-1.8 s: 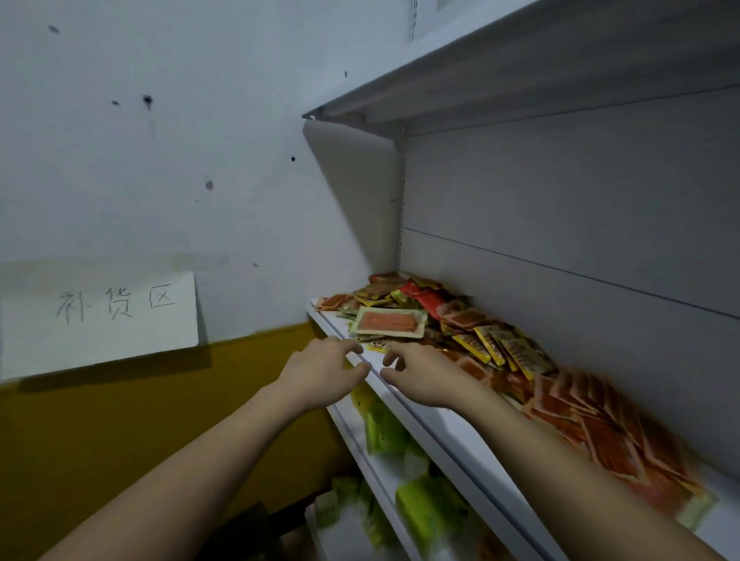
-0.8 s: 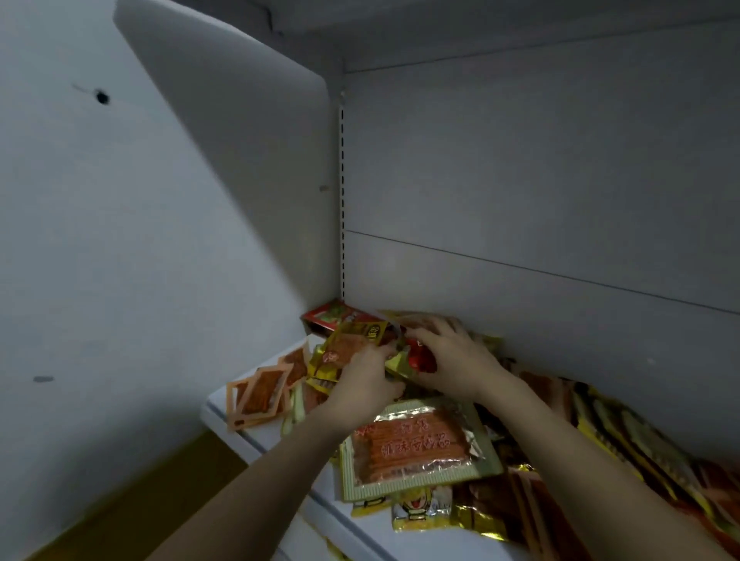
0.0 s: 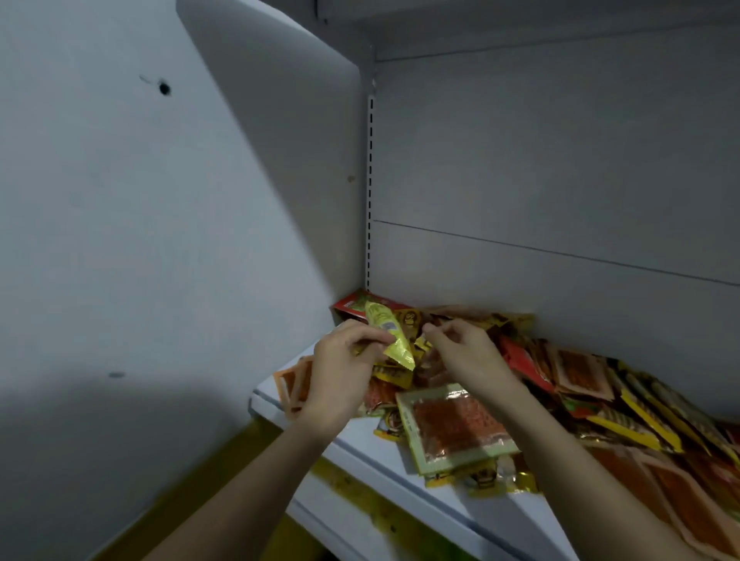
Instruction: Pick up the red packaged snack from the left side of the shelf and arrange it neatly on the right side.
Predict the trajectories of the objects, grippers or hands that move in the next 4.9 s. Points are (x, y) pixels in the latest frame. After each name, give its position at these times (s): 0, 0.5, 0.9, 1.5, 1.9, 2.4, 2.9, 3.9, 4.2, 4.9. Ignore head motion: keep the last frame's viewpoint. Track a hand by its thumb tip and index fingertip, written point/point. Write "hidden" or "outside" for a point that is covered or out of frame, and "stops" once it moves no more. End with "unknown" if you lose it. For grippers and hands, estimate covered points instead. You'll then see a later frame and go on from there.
long yellow-green snack pack: (391, 334) (449, 388) (482, 457) (588, 372) (572, 365) (487, 397) (567, 484) (656, 425) (633, 399) (674, 386)
long yellow-green snack pack: hidden hidden hidden hidden (469, 337) (443, 408) (516, 484) (604, 432) (583, 406) (615, 393)
long yellow-green snack pack: hidden hidden hidden hidden hidden hidden hidden (520, 337) (520, 337) (535, 300)
left hand: (381, 347)/(397, 343) (416, 407)/(419, 399) (476, 429)/(476, 417) (494, 372)/(480, 381) (445, 326)/(441, 332) (425, 439)/(417, 419) (493, 560)/(507, 466) (480, 381)/(482, 371) (503, 371)/(506, 373) (537, 306)/(530, 303)
right hand: (424, 325)/(427, 343) (422, 416)/(462, 394) (480, 445)/(491, 425) (590, 355)/(587, 358) (574, 349)/(574, 354) (483, 383)/(476, 394) (538, 463)/(538, 460) (619, 409)/(611, 403) (597, 386)/(596, 381) (633, 371)/(627, 365)

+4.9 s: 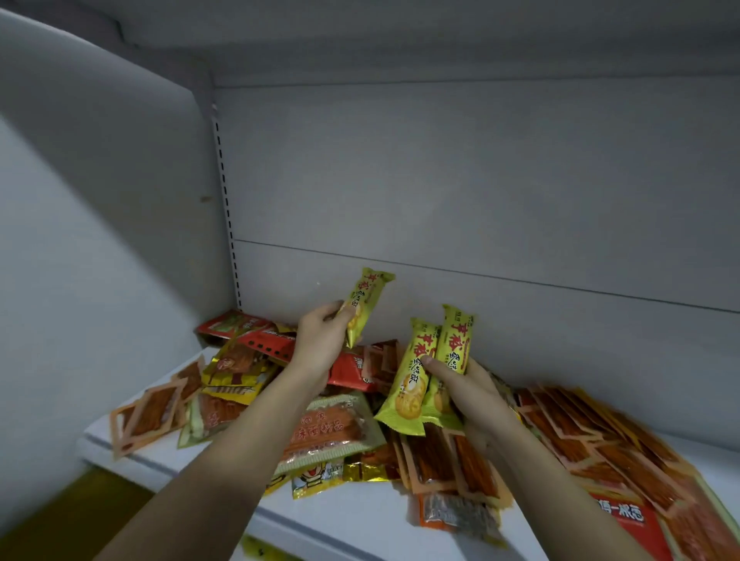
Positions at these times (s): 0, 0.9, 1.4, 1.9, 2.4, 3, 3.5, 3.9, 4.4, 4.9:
long yellow-green snack pack: (451, 364) (476, 485) outside hidden hidden hidden hidden hidden hidden hidden
long yellow-green snack pack: (412, 377) (425, 526) outside hidden hidden hidden hidden hidden hidden hidden
long yellow-green snack pack: (364, 304) (386, 472) outside outside hidden hidden hidden hidden hidden outside
left hand: (352, 310)/(352, 308) (427, 518)/(385, 466) outside unknown
right hand: (421, 357)/(422, 352) (431, 504)/(438, 471) outside unknown

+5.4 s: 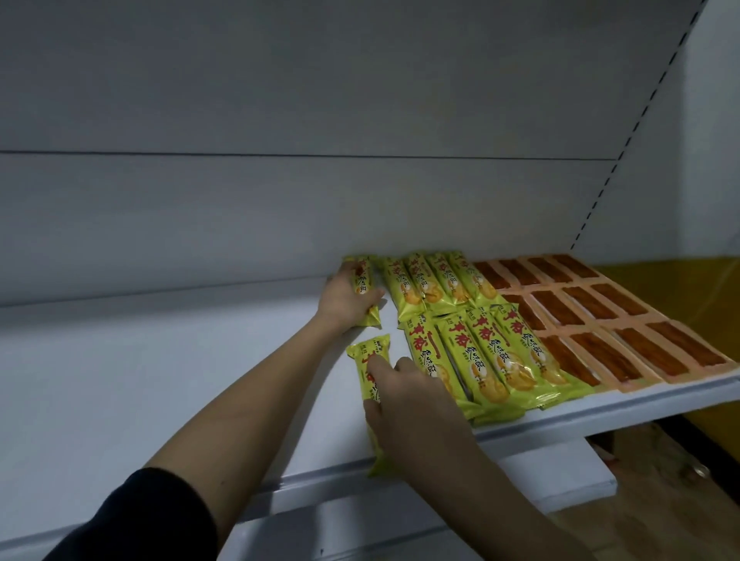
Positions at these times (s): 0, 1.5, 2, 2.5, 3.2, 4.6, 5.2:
long yellow-green snack pack: (373, 387) (406, 372) (417, 376) hidden hidden hidden hidden
left hand: (384, 289)/(360, 268) (443, 390)/(435, 351) (460, 424)/(450, 361) (333, 362)/(329, 340) unknown
right hand: (372, 382)/(368, 352) (504, 340)/(506, 332) (487, 366)/(503, 319) (365, 357)/(379, 313) unknown

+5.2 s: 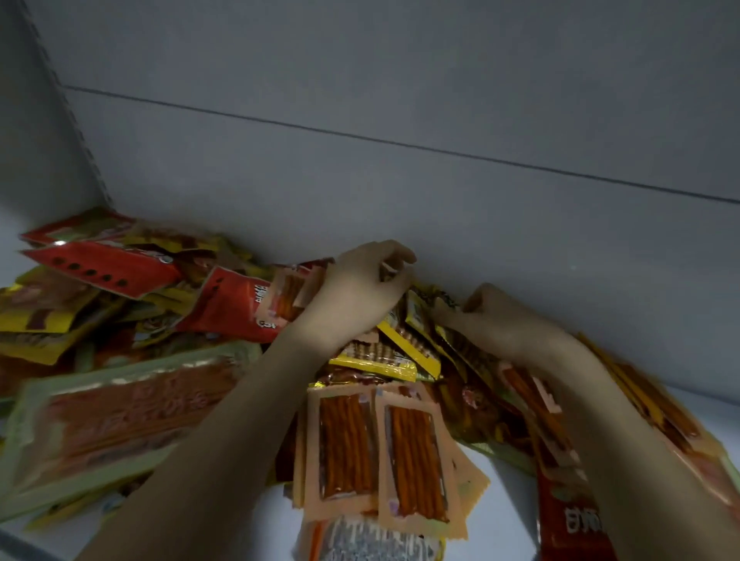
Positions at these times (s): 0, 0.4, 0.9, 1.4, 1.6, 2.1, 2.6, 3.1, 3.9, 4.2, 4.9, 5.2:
yellow wafer roll packet: (405, 335) (422, 334) (372, 270) (358, 279) (343, 273) (347, 282) (313, 266) (301, 254) (292, 248) (301, 247) (649, 439) hidden
yellow wafer roll packet: hidden hidden (431, 325) (438, 323) (438, 314) (405, 282) (362, 277) (358, 276) (320, 258) (329, 258) (673, 430) outside
yellow wafer roll packet: hidden hidden hidden hidden hidden hidden (419, 339) (447, 281) (366, 269) (379, 267) outside hidden
yellow wafer roll packet: (372, 357) (372, 357) (372, 357) (372, 357) (372, 357) (372, 357) (372, 357) (372, 357) (372, 357) (443, 317) outside hidden
left hand: (407, 265)/(416, 258) (401, 282)/(410, 280) (374, 243)/(346, 186) (352, 247)/(375, 238) (338, 240)/(357, 232) (387, 240)/(384, 228) (355, 252)/(332, 196) (347, 245)/(360, 233) (351, 245)/(338, 213) (363, 243)/(351, 209) outside/(725, 356) unknown
right hand: (430, 303)/(464, 322) (431, 294)/(457, 290) (419, 243)/(437, 243) (415, 310)/(459, 300) (445, 288)/(456, 278) (435, 260)/(437, 258) (415, 323)/(438, 303) (472, 276)/(463, 255) (399, 324)/(405, 305) (472, 282)/(455, 272) outside unknown

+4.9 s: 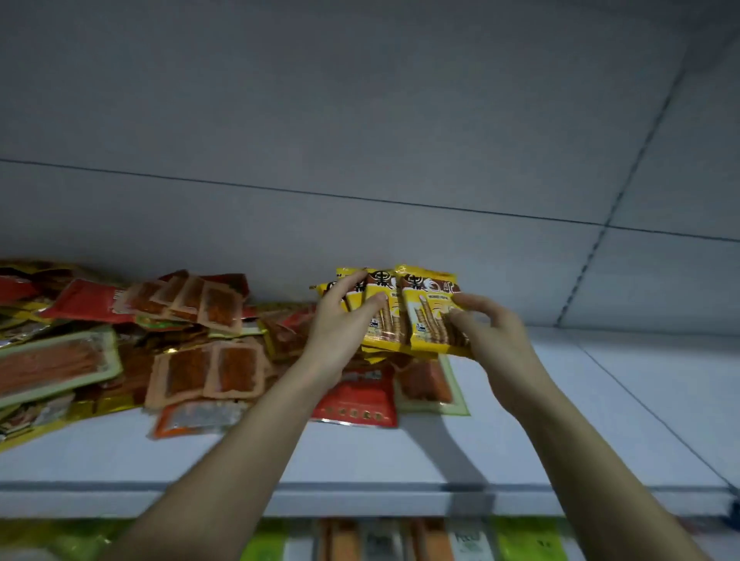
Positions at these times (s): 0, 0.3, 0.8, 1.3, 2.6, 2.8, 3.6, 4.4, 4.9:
yellow wafer roll packet: (330, 303) (560, 357) outside outside outside outside outside outside outside
yellow wafer roll packet: (351, 303) (584, 367) outside outside outside outside outside outside outside
yellow wafer roll packet: (383, 310) (713, 407) outside outside outside outside outside outside outside
yellow wafer roll packet: (432, 312) (727, 406) outside outside outside outside outside stops
left hand: (384, 290)/(372, 267) (633, 362)/(598, 315) outside outside outside outside outside outside outside
right hand: (453, 313)/(451, 300) (702, 405)/(701, 373) outside outside outside outside outside outside outside

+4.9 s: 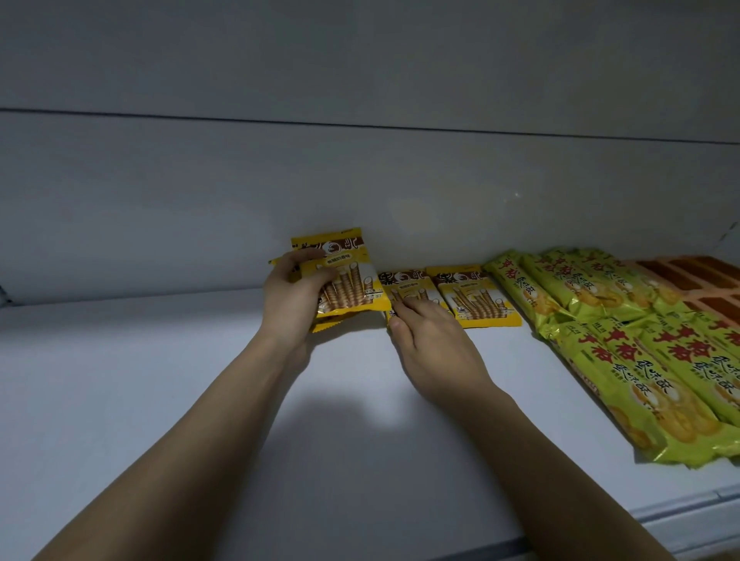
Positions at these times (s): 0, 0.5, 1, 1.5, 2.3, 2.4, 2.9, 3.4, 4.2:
yellow wafer roll packet: (318, 291) (360, 299) (371, 301) (409, 330) (440, 380) (443, 382) (444, 380) (444, 384) (443, 392)
yellow wafer roll packet: (341, 273) (394, 297) (493, 373) (500, 366) (512, 366) (511, 366) (510, 364) (511, 366) (515, 369)
yellow wafer roll packet: (413, 296) (437, 315) stops
left hand: (338, 271)/(327, 250) (372, 289)/(386, 258) (364, 288)/(355, 253) (401, 316)/(385, 263) (462, 380)/(465, 363) (466, 391)/(468, 369) (473, 401)/(471, 361) (461, 380)/(448, 342) (475, 389)/(459, 364)
right hand: (396, 314)/(393, 302) (421, 284)/(431, 264) (523, 353)/(513, 321) (478, 390)/(475, 350) (501, 375)/(488, 374) (502, 375)/(489, 373) (492, 383)/(494, 367) (490, 377)/(492, 363) (496, 372)/(488, 365)

